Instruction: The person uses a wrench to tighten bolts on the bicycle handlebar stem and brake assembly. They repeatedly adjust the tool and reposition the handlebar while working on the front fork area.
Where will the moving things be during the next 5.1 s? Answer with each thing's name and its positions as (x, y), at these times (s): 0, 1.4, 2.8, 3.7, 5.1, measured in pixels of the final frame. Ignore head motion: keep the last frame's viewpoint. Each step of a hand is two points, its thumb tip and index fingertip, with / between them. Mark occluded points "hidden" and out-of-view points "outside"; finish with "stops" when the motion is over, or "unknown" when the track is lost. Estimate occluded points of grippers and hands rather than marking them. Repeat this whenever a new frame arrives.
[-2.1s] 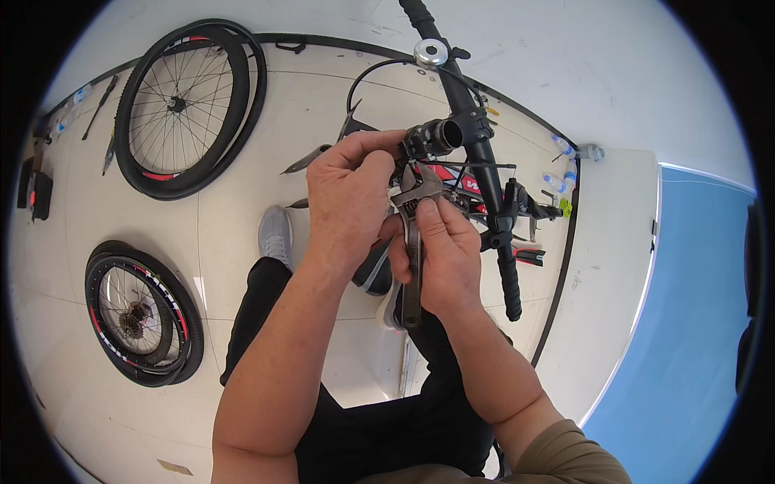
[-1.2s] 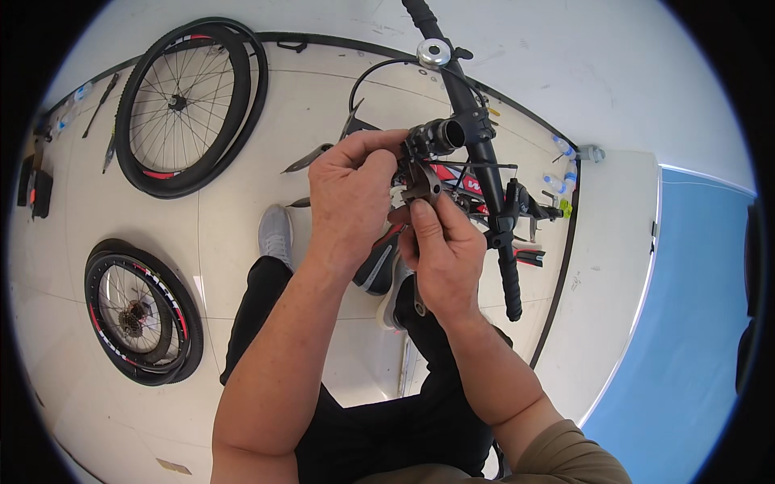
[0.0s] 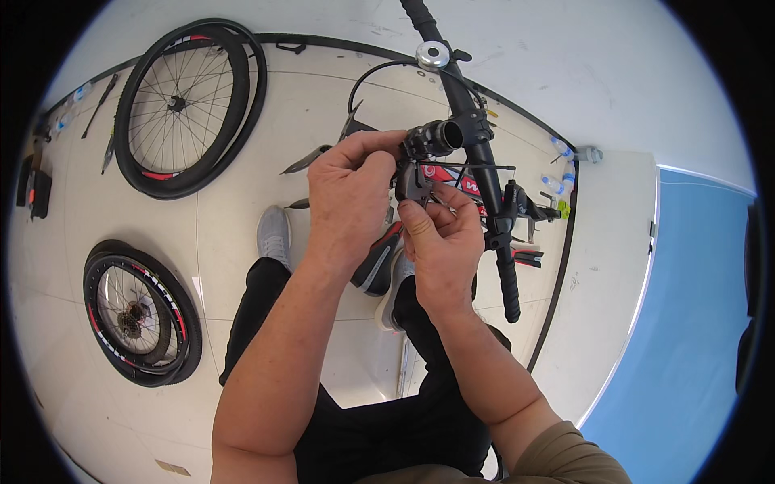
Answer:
adjustable metal wrench: (413, 218) (409, 237) (416, 240) (415, 243) (409, 238)
right hand: (404, 208)/(428, 187) (416, 204)/(396, 210) (436, 197)/(407, 217) (433, 197)/(395, 202) (425, 196)/(397, 198)

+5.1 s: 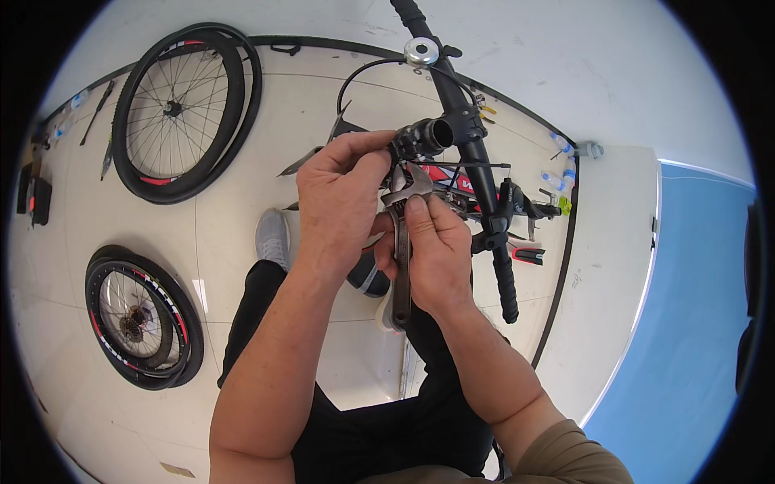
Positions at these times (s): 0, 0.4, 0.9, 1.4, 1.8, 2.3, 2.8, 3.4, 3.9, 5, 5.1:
adjustable metal wrench: (402, 240) (412, 238) (411, 218) (409, 245) (409, 244) (407, 240) (404, 242) (419, 239) (423, 228) stops
left hand: (382, 155)/(390, 140) (384, 154)/(394, 139) (378, 158)/(393, 139) (382, 154)/(393, 137) (388, 148)/(394, 138) (388, 153)/(394, 139) (388, 153)/(393, 138) (390, 156)/(392, 138) (403, 165)/(382, 139) (372, 168)/(387, 143) (371, 168)/(386, 143)
right hand: (417, 197)/(389, 199) (423, 194)/(394, 196) (412, 202)/(414, 180) (417, 207)/(390, 206) (419, 201)/(390, 201) (415, 202)/(390, 205) (416, 200)/(388, 200) (413, 212)/(410, 191) (418, 200)/(416, 185) (411, 202)/(409, 169) (407, 202)/(407, 169)

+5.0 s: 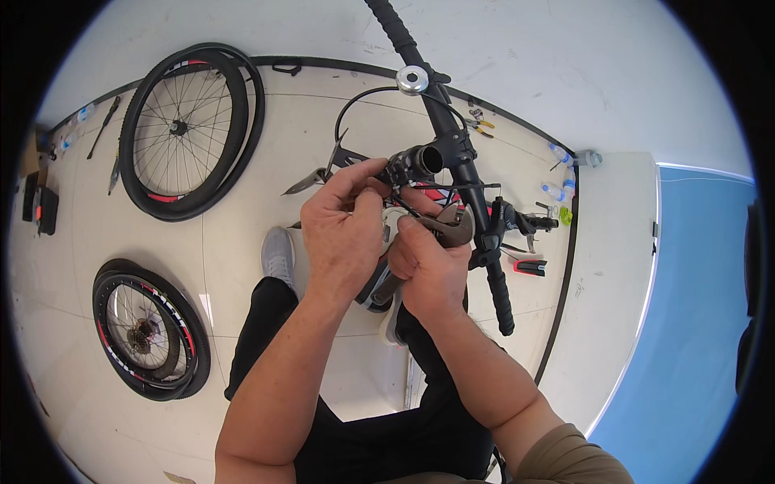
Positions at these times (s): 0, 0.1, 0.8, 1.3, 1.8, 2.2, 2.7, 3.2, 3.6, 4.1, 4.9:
left hand: (369, 192)/(383, 166) (369, 191)/(382, 167) (368, 188)/(384, 166) (372, 189)/(384, 166) (390, 195)/(384, 151) (395, 195)/(381, 159) (380, 198)/(382, 163) (370, 197)/(383, 167) stops

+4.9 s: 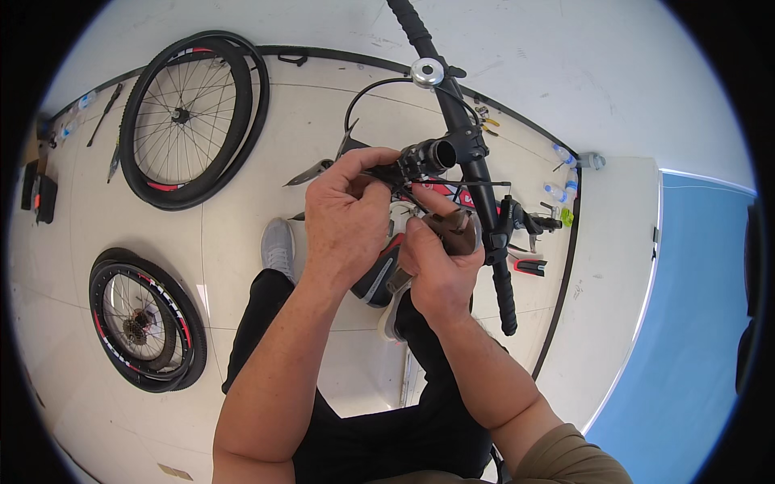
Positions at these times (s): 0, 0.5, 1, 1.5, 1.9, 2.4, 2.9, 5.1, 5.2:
adjustable metal wrench: (431, 249) (429, 251) (428, 250) (429, 253) (422, 253) (380, 308) (372, 369) (319, 225) (322, 210)
left hand: (379, 187)/(393, 160) (378, 187)/(392, 159) (378, 187)/(392, 159) (378, 187)/(391, 159) (376, 185)/(382, 160) (336, 203)/(336, 178) (355, 333)/(350, 312) (333, 184)/(331, 170) (351, 178)/(348, 152)
right hand: (412, 225)/(415, 189) (411, 226)/(412, 192) (411, 226)/(411, 195) (410, 230)/(405, 208) (403, 228)/(399, 209) (368, 293)/(370, 281) (371, 351)/(369, 346) (409, 318)/(402, 318) (417, 271)/(408, 272)

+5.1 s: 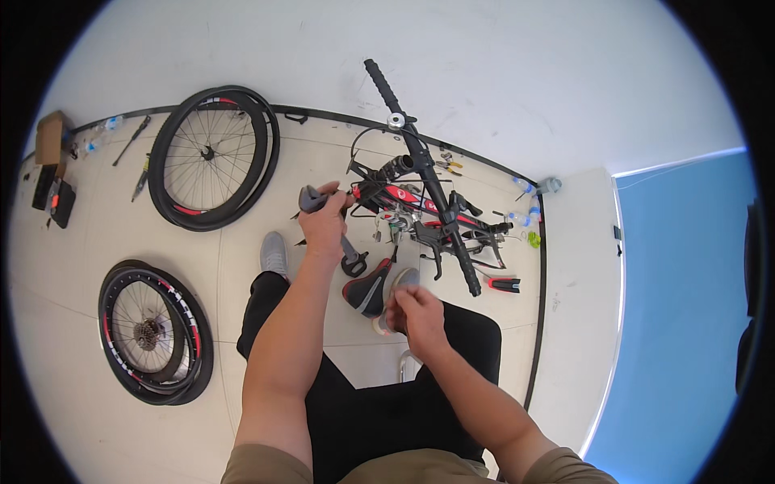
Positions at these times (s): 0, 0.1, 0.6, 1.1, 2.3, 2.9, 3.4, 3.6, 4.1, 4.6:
adjustable metal wrench: (331, 224) (334, 210) (348, 192) stops
left hand: (342, 193)/(339, 187) (354, 188)/(351, 173) (364, 190)/(371, 164) (365, 192)/(373, 164) (362, 191)/(376, 165) stops
right hand: (398, 290)/(393, 293) (400, 248)/(394, 251) (390, 189)/(393, 190) (393, 197)/(391, 190) (394, 203)/(395, 187) (393, 203)/(396, 189) (393, 209)/(397, 191) stops

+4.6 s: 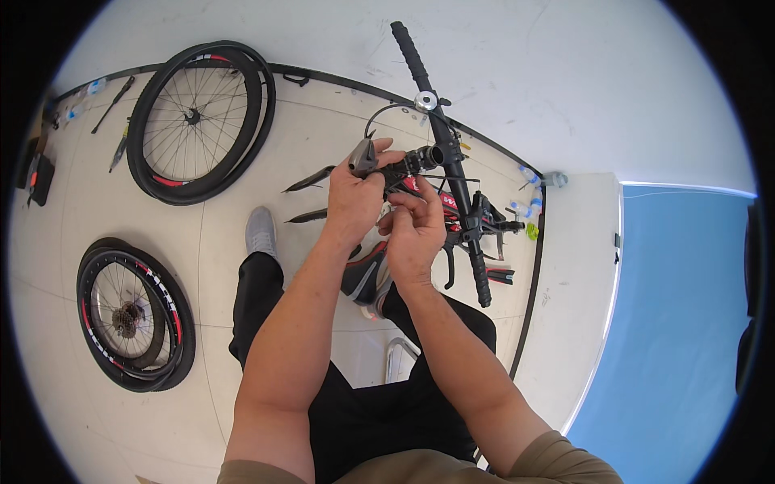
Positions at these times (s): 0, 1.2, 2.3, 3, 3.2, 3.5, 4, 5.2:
adjustable metal wrench: (361, 173) (361, 172) (407, 244) (415, 268) (380, 265) (342, 259) (341, 268) (337, 268)
left hand: (376, 180)/(395, 152) (377, 178)/(395, 150) (397, 183)/(389, 153) (402, 180)/(394, 159) (398, 178)/(395, 154) (398, 176)/(396, 149) (389, 189)/(389, 159) (393, 182)/(394, 158)
right hand: (400, 207)/(409, 181) (398, 205)/(409, 181) (395, 246)/(388, 245) (400, 263)/(397, 260) (370, 270)/(369, 271) (337, 266)/(343, 271) (332, 271)/(339, 272) (328, 274)/(337, 273)

